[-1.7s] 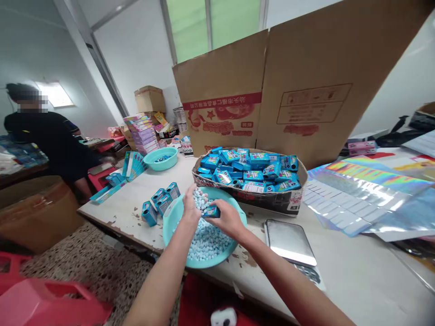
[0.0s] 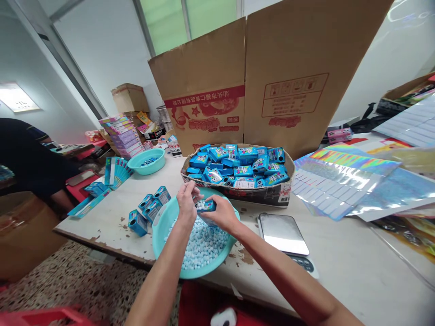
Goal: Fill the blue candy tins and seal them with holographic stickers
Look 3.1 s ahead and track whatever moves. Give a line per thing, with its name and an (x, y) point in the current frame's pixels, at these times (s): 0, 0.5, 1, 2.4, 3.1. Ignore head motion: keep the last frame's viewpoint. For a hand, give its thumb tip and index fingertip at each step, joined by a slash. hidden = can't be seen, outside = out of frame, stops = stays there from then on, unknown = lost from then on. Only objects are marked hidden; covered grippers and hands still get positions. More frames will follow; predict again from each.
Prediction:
blue candy tin: (206, 208) (215, 207) (213, 203) (203, 210) (209, 210)
handful of pale blue candies: (196, 199) (203, 215) (209, 228) (194, 201) (191, 212)
left hand: (195, 182)/(195, 187) (196, 191)/(197, 195) (210, 228)/(209, 227) (188, 182)/(190, 187) (199, 209)/(198, 211)
right hand: (201, 215)/(204, 204) (209, 210)/(213, 200) (209, 204)/(213, 194) (198, 215)/(202, 204) (206, 212)/(209, 201)

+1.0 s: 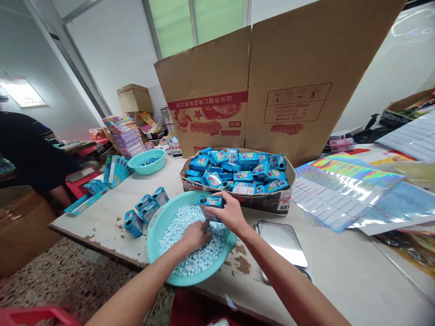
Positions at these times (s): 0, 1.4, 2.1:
blue candy tin: (211, 207) (201, 214) (207, 215)
handful of pale blue candies: (206, 233) (192, 205) (188, 215)
left hand: (207, 233)/(206, 232) (187, 185)/(189, 190) (197, 213)/(196, 215)
right hand: (207, 208)/(212, 198) (195, 219)/(200, 208) (204, 216)/(207, 205)

